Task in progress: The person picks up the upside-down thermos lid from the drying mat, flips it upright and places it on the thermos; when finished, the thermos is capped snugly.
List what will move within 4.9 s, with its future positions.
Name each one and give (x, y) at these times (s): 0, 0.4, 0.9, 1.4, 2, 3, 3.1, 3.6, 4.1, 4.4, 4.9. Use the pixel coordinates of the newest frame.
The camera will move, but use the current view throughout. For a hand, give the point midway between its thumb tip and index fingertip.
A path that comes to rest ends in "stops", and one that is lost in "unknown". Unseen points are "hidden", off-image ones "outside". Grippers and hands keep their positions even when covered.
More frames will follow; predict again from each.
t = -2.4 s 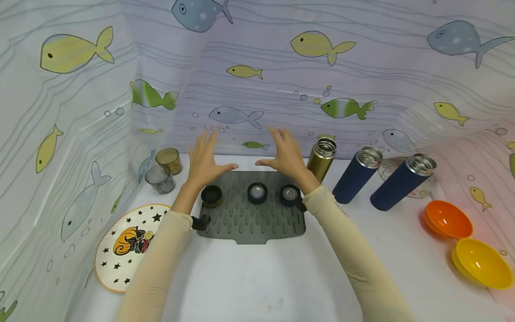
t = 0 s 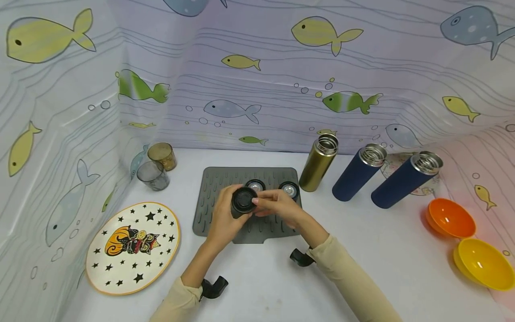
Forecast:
gold thermos lid: (244, 200) (252, 195) (258, 198) (261, 202) (281, 177) (332, 164) (339, 164) (345, 169) stops
gold thermos: (318, 163) (318, 163) (318, 163) (318, 163) (320, 162) (330, 192) stops
left hand: (242, 200) (242, 198) (248, 197) (261, 203) (281, 178) (332, 164) (339, 165) (345, 169) (343, 166) stops
right hand: (246, 200) (255, 198) (260, 203) (266, 207) (316, 158) (328, 178) (329, 179) stops

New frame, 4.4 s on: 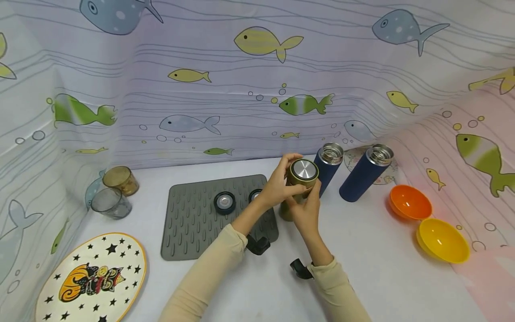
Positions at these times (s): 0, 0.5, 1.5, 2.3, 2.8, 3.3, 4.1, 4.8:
gold thermos lid: (303, 173) (303, 173) (302, 173) (302, 173) (302, 173) (301, 174) (298, 166) (288, 138)
gold thermos: (296, 195) (295, 196) (294, 196) (294, 196) (293, 196) (296, 196) (293, 187) (278, 161)
left hand: (301, 170) (301, 168) (303, 170) (300, 170) (303, 170) (304, 174) (269, 174) (219, 201)
right hand: (293, 184) (292, 185) (291, 184) (291, 183) (291, 186) (291, 184) (287, 175) (278, 148)

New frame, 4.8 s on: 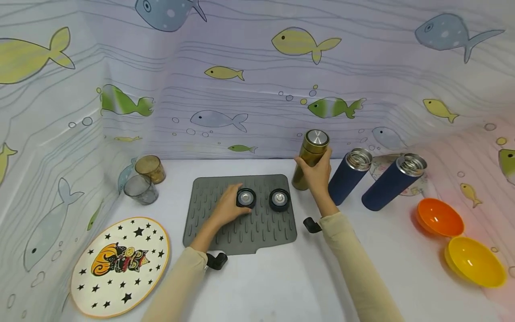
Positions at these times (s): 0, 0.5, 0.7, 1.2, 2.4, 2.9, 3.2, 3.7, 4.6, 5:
blue lid with dark top: (246, 198) (249, 201) (256, 207) (266, 216) (282, 216) (301, 191) (317, 167) (323, 160) (335, 177) (334, 179)
blue thermos: (348, 177) (348, 177) (348, 177) (348, 177) (348, 177) (348, 177) (349, 176) (341, 184) (325, 202) (323, 203)
left hand: (242, 197) (247, 201) (256, 209) (265, 216) (283, 219) (303, 193) (318, 169) (324, 162) (336, 178) (335, 179)
right hand: (305, 150) (282, 189) (267, 205) (267, 216) (285, 222) (331, 182) (354, 163) (339, 169) (321, 188) (320, 189)

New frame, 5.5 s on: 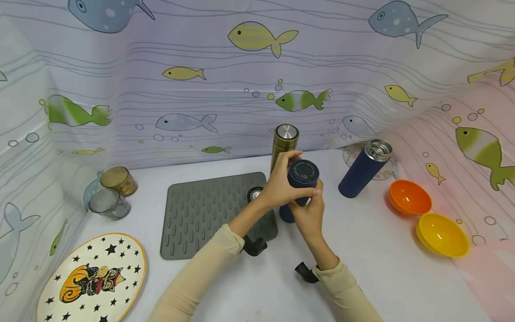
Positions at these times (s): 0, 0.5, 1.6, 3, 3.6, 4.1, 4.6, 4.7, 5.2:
blue lid with dark top: (303, 174) (303, 175) (302, 175) (295, 181) (312, 164) (327, 136) stops
blue lid with silver top: (255, 194) (255, 194) (255, 194) (255, 194) (255, 194) (251, 198) (253, 200) (252, 202) (248, 218)
blue thermos: (296, 199) (296, 199) (295, 199) (291, 200) (305, 183) (317, 158) stops
left hand: (303, 170) (304, 171) (303, 169) (297, 184) (280, 177) (252, 196) (255, 201) (255, 203) (256, 217)
right hand: (292, 184) (293, 184) (291, 184) (285, 189) (300, 173) (317, 147) (292, 184) (278, 195) (258, 217)

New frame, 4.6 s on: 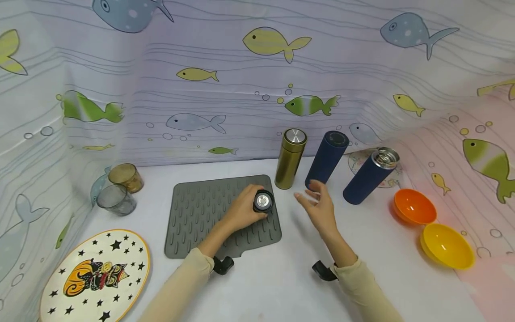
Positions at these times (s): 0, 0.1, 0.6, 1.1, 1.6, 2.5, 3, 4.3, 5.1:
blue lid with silver top: (263, 201) (263, 203) (262, 218) (271, 210) (273, 218) (311, 166) (317, 167) (322, 183) (323, 184)
blue thermos: (370, 176) (370, 176) (370, 176) (370, 176) (370, 176) (371, 176) (343, 186) (306, 207) (306, 209)
left hand: (261, 202) (262, 205) (263, 218) (257, 208) (274, 219) (308, 166) (312, 167) (317, 179) (321, 182)
right hand: (299, 187) (285, 198) (265, 218) (273, 211) (275, 222) (377, 166) (341, 177) (301, 197) (302, 197)

